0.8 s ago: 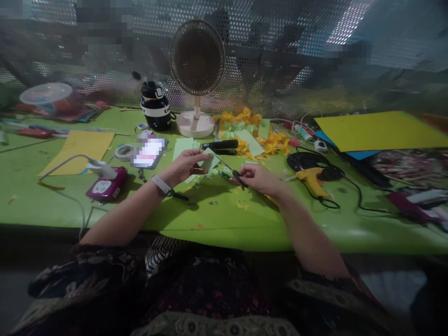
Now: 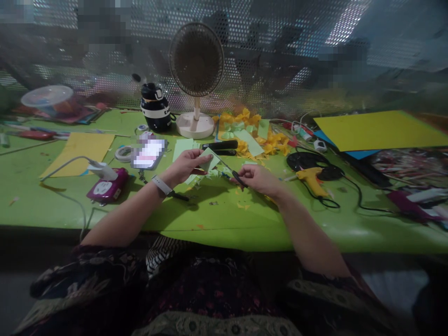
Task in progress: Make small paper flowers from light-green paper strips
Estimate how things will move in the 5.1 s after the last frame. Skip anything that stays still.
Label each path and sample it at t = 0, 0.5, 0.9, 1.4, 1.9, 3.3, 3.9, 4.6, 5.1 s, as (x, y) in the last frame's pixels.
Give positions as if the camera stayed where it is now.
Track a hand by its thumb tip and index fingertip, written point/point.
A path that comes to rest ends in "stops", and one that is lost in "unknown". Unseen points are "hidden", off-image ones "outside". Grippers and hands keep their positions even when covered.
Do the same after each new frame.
folded light-green paper piece: (211, 160) (212, 161) (212, 161) (212, 161) (213, 162) (208, 196) stops
left hand: (214, 157)/(210, 160) (214, 158)/(211, 161) (215, 159)/(212, 162) (215, 160)/(215, 161) (216, 160)/(217, 160) (212, 177)/(212, 174) (210, 174)/(211, 174) (211, 170)/(212, 171) (213, 162)/(213, 158)
right hand: (228, 183)/(237, 181) (227, 183)/(237, 181) (226, 184)/(236, 181) (226, 183)/(236, 181) (226, 183)/(236, 182) (241, 170)/(246, 174) (236, 169)/(241, 164) (220, 169)/(222, 168) (224, 169)/(224, 173)

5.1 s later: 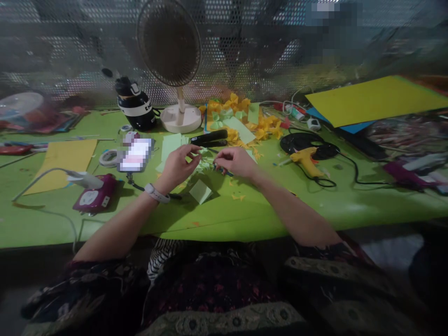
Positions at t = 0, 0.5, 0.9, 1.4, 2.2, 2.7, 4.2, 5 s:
left hand: (202, 157)/(202, 152) (207, 153)/(204, 156) (204, 153)/(201, 155) (199, 147)/(198, 152) (205, 156)/(200, 159) (202, 152)/(198, 157) (208, 157)/(206, 157) (216, 171)/(210, 173)
right hand: (214, 163)/(214, 166) (209, 160)/(211, 162) (211, 160)/(211, 162) (211, 164)/(212, 167) (209, 167)/(209, 170) (208, 169)/(207, 171) (213, 160)/(207, 158) (208, 157)/(209, 160)

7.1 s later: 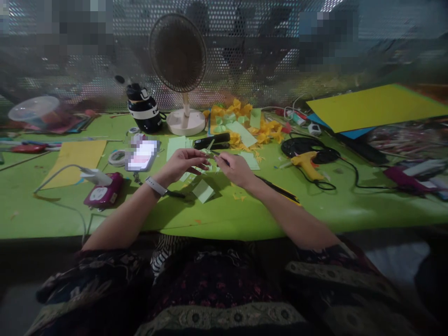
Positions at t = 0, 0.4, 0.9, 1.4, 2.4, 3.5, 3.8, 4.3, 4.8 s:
right hand: (214, 158)/(219, 167) (214, 159)/(220, 169) (213, 159)/(220, 169) (214, 162)/(219, 172) (210, 160)/(210, 164) (211, 161)/(210, 162) (210, 161)/(210, 159) (209, 162)/(210, 161) (207, 165)/(211, 161)

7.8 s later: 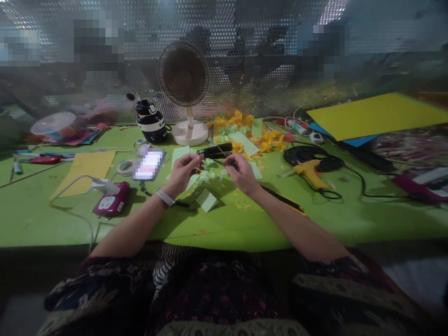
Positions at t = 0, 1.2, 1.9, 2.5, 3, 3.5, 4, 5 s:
thin light-green paper strip: (214, 160) (214, 170) (221, 162) (221, 163) (217, 161) (215, 163) (215, 158) (216, 168)
right hand: (223, 167)/(224, 164) (212, 172)/(216, 173) (218, 161)/(224, 165) (218, 160)/(224, 164) (221, 157)/(222, 165) (217, 165)/(220, 175) (215, 168)/(220, 178) (216, 171)/(222, 181)

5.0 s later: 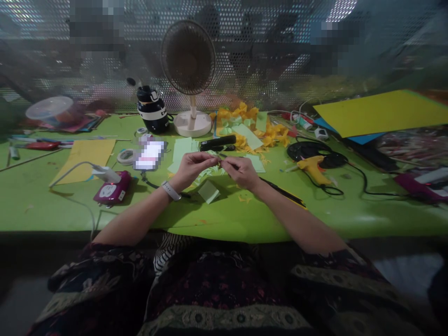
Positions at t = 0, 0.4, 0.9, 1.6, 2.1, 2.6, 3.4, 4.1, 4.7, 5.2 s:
right hand: (221, 162)/(225, 173) (219, 164)/(225, 175) (216, 165)/(215, 163) (217, 167)/(217, 165) (218, 165)/(217, 165) (218, 164)/(218, 165) (217, 163)/(217, 165) (217, 162)/(213, 160) (218, 164)/(211, 164) (218, 163)/(211, 164)

